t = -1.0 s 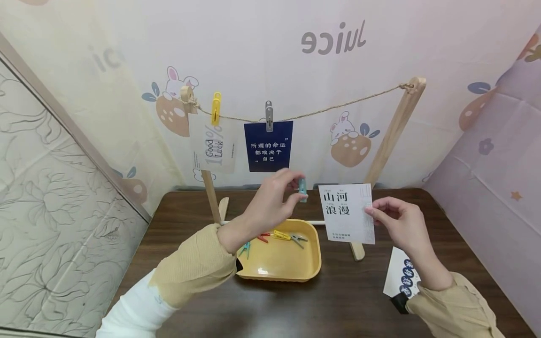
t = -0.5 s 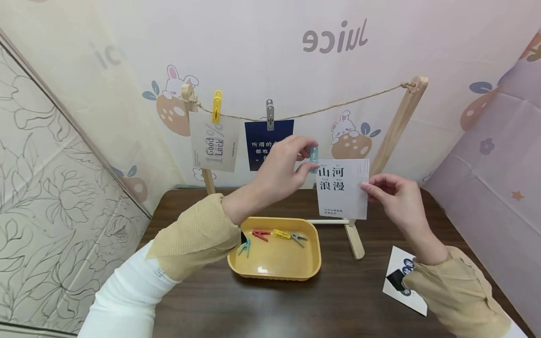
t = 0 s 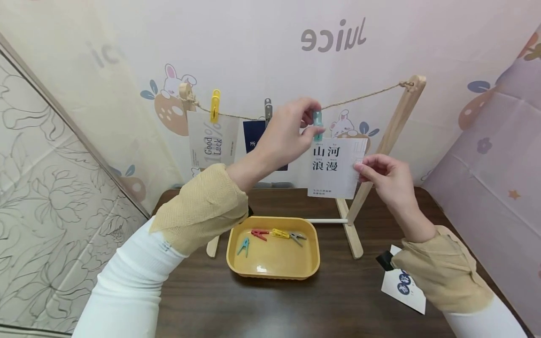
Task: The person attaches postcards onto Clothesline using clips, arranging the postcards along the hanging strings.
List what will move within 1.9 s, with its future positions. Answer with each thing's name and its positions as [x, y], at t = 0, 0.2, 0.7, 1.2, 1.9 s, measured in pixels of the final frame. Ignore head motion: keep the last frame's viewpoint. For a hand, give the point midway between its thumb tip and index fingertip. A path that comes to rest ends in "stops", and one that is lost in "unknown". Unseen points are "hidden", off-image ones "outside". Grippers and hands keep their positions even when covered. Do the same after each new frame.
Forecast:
white postcard with black Chinese characters: [336, 168] [332, 162] [325, 150] [323, 144] hidden
light blue clothespin: [318, 125] [320, 116] [317, 99] [322, 94] hidden
left hand: [332, 122] [333, 111] [330, 92] [334, 83] unknown
right hand: [367, 166] [361, 159] [354, 146] [351, 139] unknown

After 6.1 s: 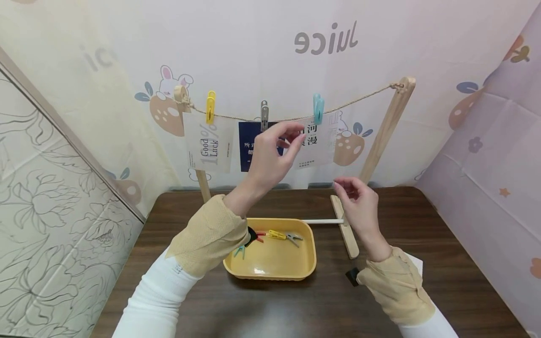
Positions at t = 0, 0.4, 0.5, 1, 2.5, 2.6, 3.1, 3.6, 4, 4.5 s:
left hand: [313, 133] [307, 164] [305, 171] [292, 197] [269, 236] [269, 236] [269, 238] [271, 240] [271, 242] [272, 244]
right hand: [345, 184] [337, 203] [335, 207] [328, 225] [321, 248] stops

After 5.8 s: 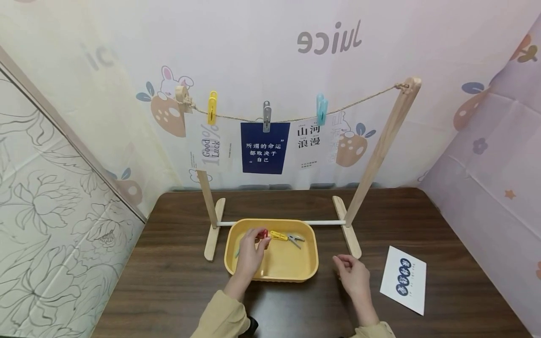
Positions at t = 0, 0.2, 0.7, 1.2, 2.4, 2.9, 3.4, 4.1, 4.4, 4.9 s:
red clothespin: [262, 236] [262, 235] [264, 239] [265, 241] [265, 245] [266, 246] [268, 246] [277, 243] [282, 237] [300, 221]
white postcard with blue circles: [404, 280] [404, 280] [404, 280] [404, 280] [403, 278] [404, 279] [402, 278] [399, 266] [389, 253] [377, 232]
left hand: [277, 235] [276, 235] [274, 236] [274, 238] [275, 243] [275, 244] [279, 243] [289, 242] [295, 237] [312, 222]
right hand: [345, 259] [361, 264] [403, 272] [427, 286] [422, 288] [429, 291] [435, 287] [431, 268] [423, 256] [411, 234]

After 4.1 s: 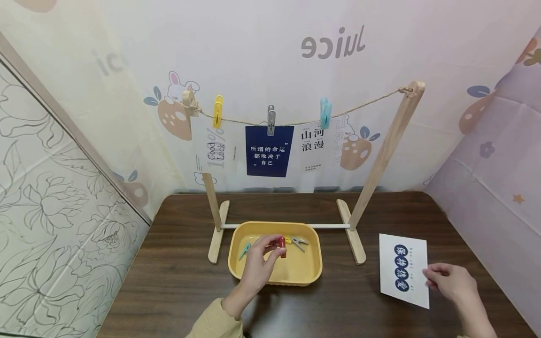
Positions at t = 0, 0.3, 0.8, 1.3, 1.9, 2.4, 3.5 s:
red clothespin: [281, 246] [286, 240] [304, 223] [324, 198] [348, 160] [360, 130] hidden
white postcard with blue circles: [404, 270] [393, 257] [381, 235] [376, 209] [376, 185] [378, 163] hidden
left hand: [293, 245] [299, 240] [316, 225] [338, 201] [363, 161] [376, 126] unknown
right hand: [437, 273] [428, 261] [416, 238] [413, 212] [412, 188] [413, 166] unknown

